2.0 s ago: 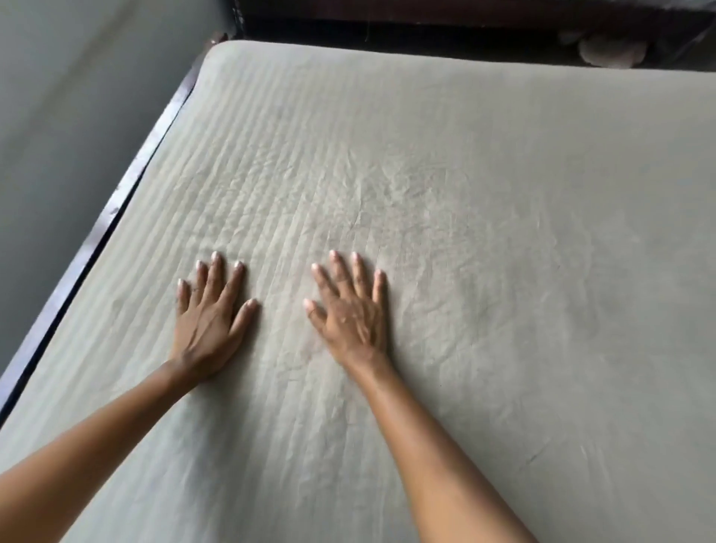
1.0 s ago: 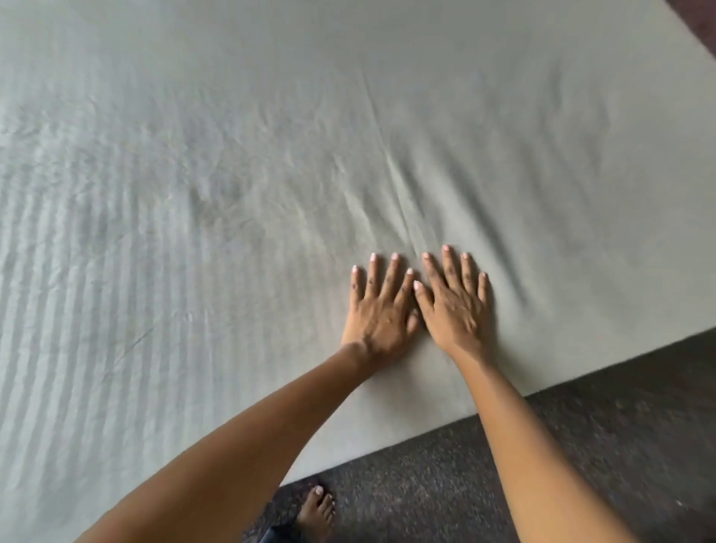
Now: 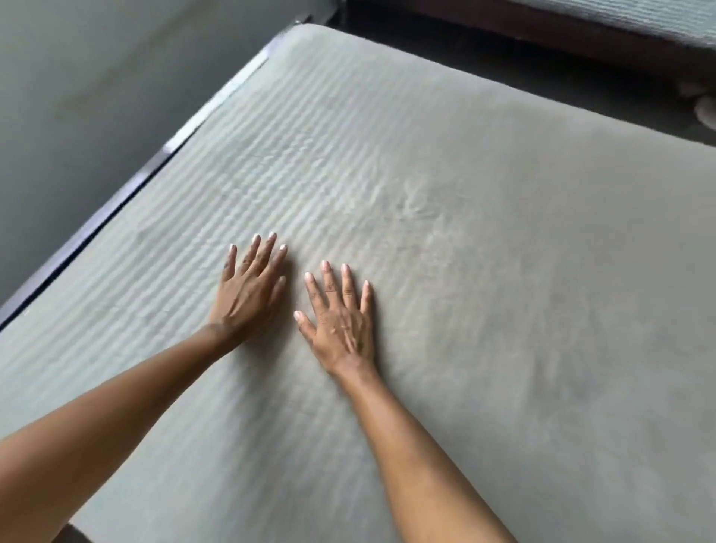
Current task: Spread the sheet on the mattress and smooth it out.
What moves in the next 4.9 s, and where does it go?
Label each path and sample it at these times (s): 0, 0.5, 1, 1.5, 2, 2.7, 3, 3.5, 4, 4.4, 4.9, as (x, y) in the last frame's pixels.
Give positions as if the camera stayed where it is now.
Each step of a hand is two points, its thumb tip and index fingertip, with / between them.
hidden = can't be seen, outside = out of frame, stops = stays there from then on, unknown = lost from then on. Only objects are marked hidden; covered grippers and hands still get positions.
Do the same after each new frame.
beige striped bed sheet: (414, 280) (410, 267) (553, 307) outside outside (397, 260) (436, 267) (715, 410) outside outside (702, 410)
left hand: (285, 278)/(281, 248) (308, 223)/(290, 198) (574, 282)/(571, 250) outside outside (370, 197)/(357, 172) (404, 192)/(383, 164) outside outside outside (670, 481)/(628, 420)
right hand: (302, 315)/(314, 288) (331, 235)/(335, 206) (574, 280)/(586, 253) outside outside (378, 187)/(380, 160) (491, 192)/(499, 165) outside outside outside (674, 477)/(655, 423)

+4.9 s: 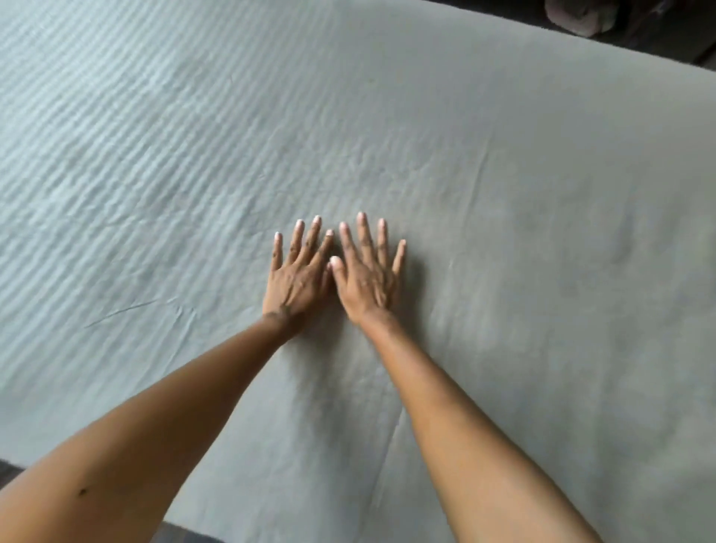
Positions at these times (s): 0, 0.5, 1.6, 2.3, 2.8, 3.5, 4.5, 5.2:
beige striped bed sheet: (403, 224) (407, 239) (637, 348) (557, 301) (592, 350) (545, 281) stops
left hand: (332, 264)/(326, 234) (432, 317)/(405, 275) outside outside outside outside unknown
right hand: (334, 260)/(344, 231) (434, 312)/(435, 280) outside outside outside outside unknown

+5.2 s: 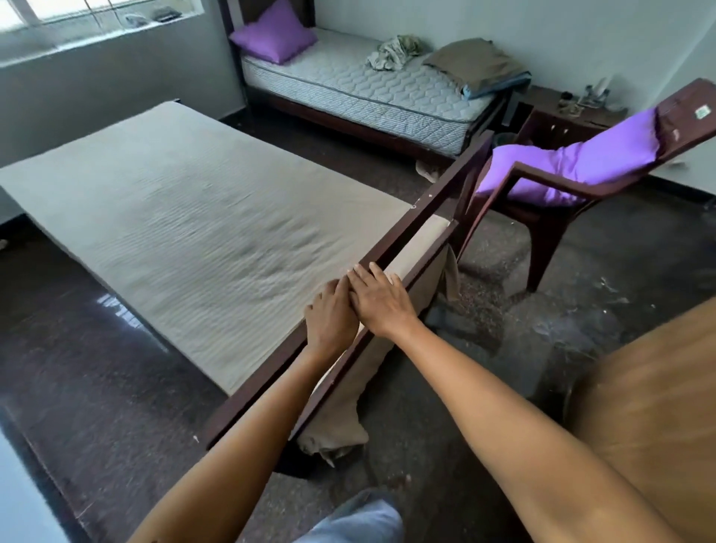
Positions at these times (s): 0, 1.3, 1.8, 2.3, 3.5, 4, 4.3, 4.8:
beige striped bed sheet: (201, 224) (201, 224) (201, 224) (201, 224) (343, 344) (337, 345) (342, 350) (337, 344)
left hand: (352, 296)/(348, 271) (411, 283)/(387, 256) (377, 381)/(347, 364) (348, 372)/(331, 364) (320, 452)/(314, 455) (320, 482)/(319, 478) (320, 457)/(321, 458) (307, 495)/(310, 492)
right hand: (350, 287)/(350, 266) (408, 270)/(392, 242) (374, 376)/(348, 360) (344, 382)/(331, 360) (340, 427)/(338, 414) (337, 431)/(333, 411) (341, 428)/(334, 411) (344, 429)/(335, 424)

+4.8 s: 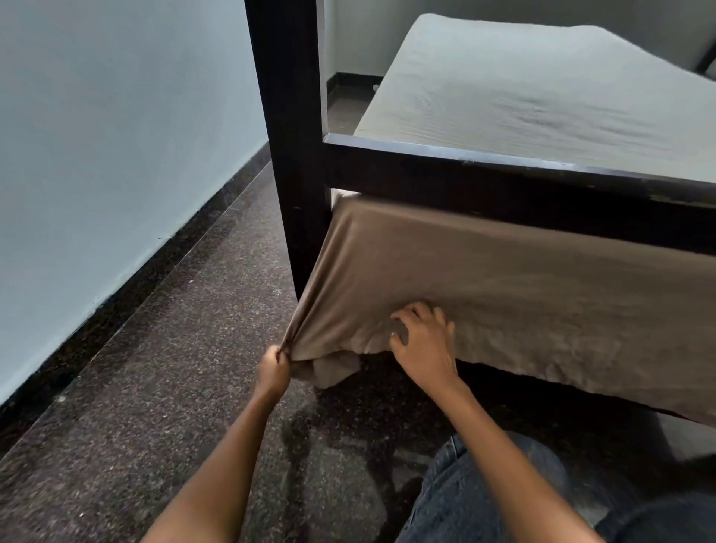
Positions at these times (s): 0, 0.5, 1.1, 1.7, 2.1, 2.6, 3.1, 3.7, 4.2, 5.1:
beige striped bed sheet: (520, 241) (512, 240) (507, 242) (502, 250) (499, 247) (494, 247) (504, 243) (492, 243) (495, 237) (491, 236)
left hand: (286, 350)/(291, 355) (370, 327)/(371, 313) (341, 337)/(345, 322) (351, 337)/(353, 322) (336, 327)/(339, 319) (348, 334)/(350, 313) (354, 324)/(356, 321) (359, 312)/(358, 317) (354, 349)/(352, 332) (351, 331)/(355, 314)
right hand: (393, 332)/(392, 316) (386, 335)/(383, 299) (374, 350)/(379, 333) (374, 348)/(377, 329) (364, 359)/(374, 327) (366, 353)/(370, 318) (362, 336)/(367, 310) (364, 339)/(371, 309) (364, 339)/(368, 305) (366, 342)/(364, 313)

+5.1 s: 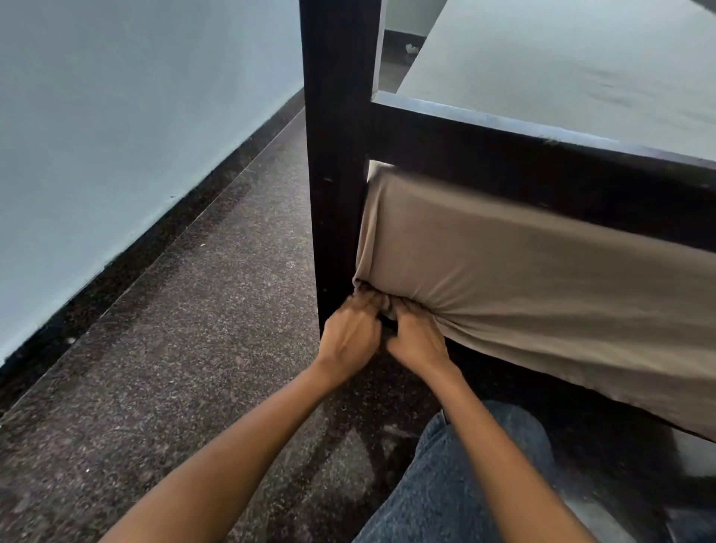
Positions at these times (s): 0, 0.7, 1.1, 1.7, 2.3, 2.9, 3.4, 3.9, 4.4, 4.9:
beige striped bed sheet: (543, 230) (536, 230) (529, 230) (538, 231) (537, 241) (573, 252) (551, 250) (587, 252) (578, 253) (590, 248)
left hand: (372, 319)/(377, 300) (359, 312)/(370, 280) (378, 295)/(365, 256) (378, 313)/(361, 275) (379, 298)/(363, 270) (414, 344)/(416, 319) (424, 339)/(417, 321) (446, 348)/(454, 322) (456, 365)/(459, 347) (494, 369)/(503, 348)
right hand: (386, 332)/(386, 300) (376, 322)/(371, 286) (376, 305)/(358, 321) (379, 297)/(371, 272) (372, 325)/(378, 294) (446, 358)/(444, 330) (439, 361)/(450, 326) (453, 346)/(451, 316) (515, 383)/(515, 355) (496, 368)/(514, 334)

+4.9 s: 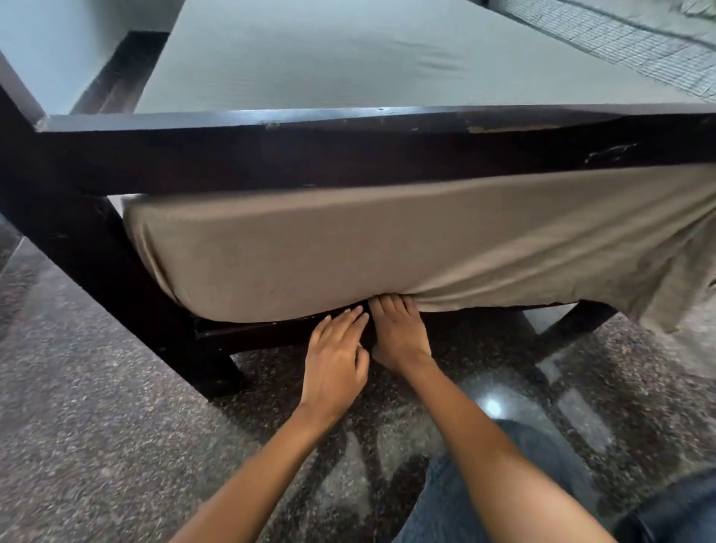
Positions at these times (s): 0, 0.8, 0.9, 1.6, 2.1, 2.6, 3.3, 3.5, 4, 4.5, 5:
beige striped bed sheet: (392, 202) (412, 194) (408, 194) (425, 195) (425, 198) (430, 197) (437, 191) (437, 191) (426, 194) (435, 189) (433, 195)
left hand: (358, 342)/(362, 318) (390, 327)/(388, 292) (399, 328)/(389, 294) (445, 323)/(447, 283) (457, 317)/(452, 278) (474, 330)/(466, 310) (481, 319)/(475, 279) (479, 307)/(479, 273) (515, 307)/(509, 288) (523, 312)/(524, 274) (540, 313)/(527, 284)
right hand: (367, 336)/(371, 299) (439, 332)/(424, 306) (443, 345)/(430, 309) (456, 312)/(439, 287) (510, 313)/(494, 292) (497, 302)/(486, 275) (527, 309)/(506, 294) (522, 314)/(509, 292) (517, 314)/(502, 279) (565, 287)/(553, 273) (562, 294)/(550, 263)

